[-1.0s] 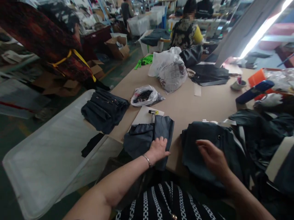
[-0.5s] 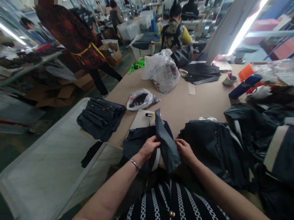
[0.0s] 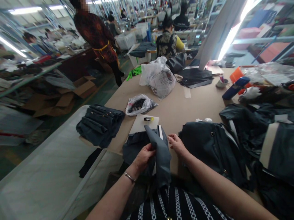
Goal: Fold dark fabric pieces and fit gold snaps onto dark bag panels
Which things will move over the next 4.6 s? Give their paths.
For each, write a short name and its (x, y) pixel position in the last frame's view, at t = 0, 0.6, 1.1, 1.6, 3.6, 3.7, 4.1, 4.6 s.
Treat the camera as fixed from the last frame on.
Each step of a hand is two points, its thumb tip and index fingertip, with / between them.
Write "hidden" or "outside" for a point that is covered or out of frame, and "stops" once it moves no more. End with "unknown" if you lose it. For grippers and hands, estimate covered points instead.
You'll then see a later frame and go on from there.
dark bag panel with zipper: (161, 156) (163, 157) (162, 125) (142, 137) (172, 139) (194, 135) (214, 154) (220, 159)
dark bag panel with zipper: (136, 147) (136, 147) (136, 147) (136, 147) (136, 147) (136, 147) (141, 147) (150, 155)
left hand: (160, 150)/(161, 145) (163, 157)/(167, 152) unknown
right hand: (168, 135)/(167, 136) (173, 134)/(162, 133) (179, 128)/(175, 128) (158, 144)/(153, 139) (195, 132)/(192, 130) (219, 131)/(216, 129) (242, 154)/(244, 145) (163, 151)/(162, 149)

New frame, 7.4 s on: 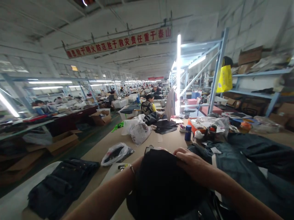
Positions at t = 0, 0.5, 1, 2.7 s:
dark bag panel with zipper: (165, 183) (172, 158) (168, 152) hidden
stack of dark bag panels: (211, 208) (211, 208) (211, 208) (173, 211)
right hand: (177, 166)/(174, 167) (185, 152)/(184, 157) (181, 150)/(180, 152) (203, 210)/(196, 202)

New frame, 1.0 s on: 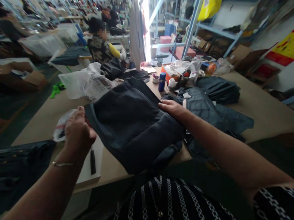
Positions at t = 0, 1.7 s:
stack of dark bag panels: (158, 156) (161, 149)
left hand: (83, 109)/(94, 109) (159, 153)/(157, 138)
right hand: (156, 105)/(155, 107) (175, 145)/(169, 141)

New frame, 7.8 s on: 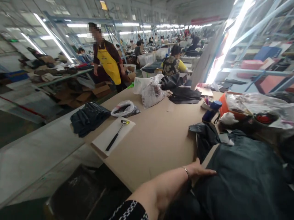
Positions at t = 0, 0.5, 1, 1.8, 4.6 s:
heap of dark fabric pieces: (243, 180) (144, 142) (137, 144) stops
dark fabric piece with pale trim: hidden hidden (126, 116) (120, 109) hidden
left hand: (213, 175)/(198, 157) (138, 128)/(142, 127) (124, 122)/(125, 122) (116, 125)/(116, 125) (125, 123)/(124, 125)

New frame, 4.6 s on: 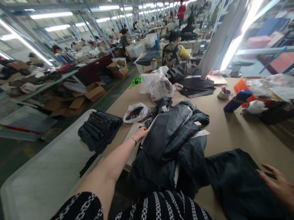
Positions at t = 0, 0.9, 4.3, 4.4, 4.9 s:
dark fabric piece with pale trim: (154, 134) (197, 168) hidden (239, 192) (239, 192)
dark fabric piece with pale trim: hidden hidden (163, 127) (163, 126) (171, 126)
left hand: (149, 130)/(148, 132) (172, 134)/(173, 136) (158, 130)/(155, 133) (158, 130)/(156, 132) (164, 125)/(165, 124)

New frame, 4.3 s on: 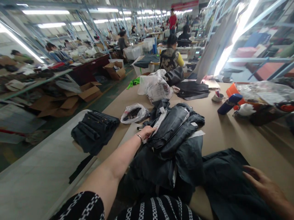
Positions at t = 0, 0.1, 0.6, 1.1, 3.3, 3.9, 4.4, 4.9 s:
dark fabric piece with pale trim: (162, 127) (161, 127) (171, 126) (170, 145) outside (263, 194) (246, 186) (246, 186)
dark fabric piece with pale trim: hidden hidden hidden hidden (194, 126) (194, 126) (185, 127) (179, 127)
left hand: (157, 130)/(154, 133) (157, 130)/(154, 132) (164, 124)/(165, 123) (156, 121)/(154, 118) (251, 157)/(248, 156) (157, 129)/(156, 130) (173, 146)/(170, 149) (165, 135)/(162, 130)

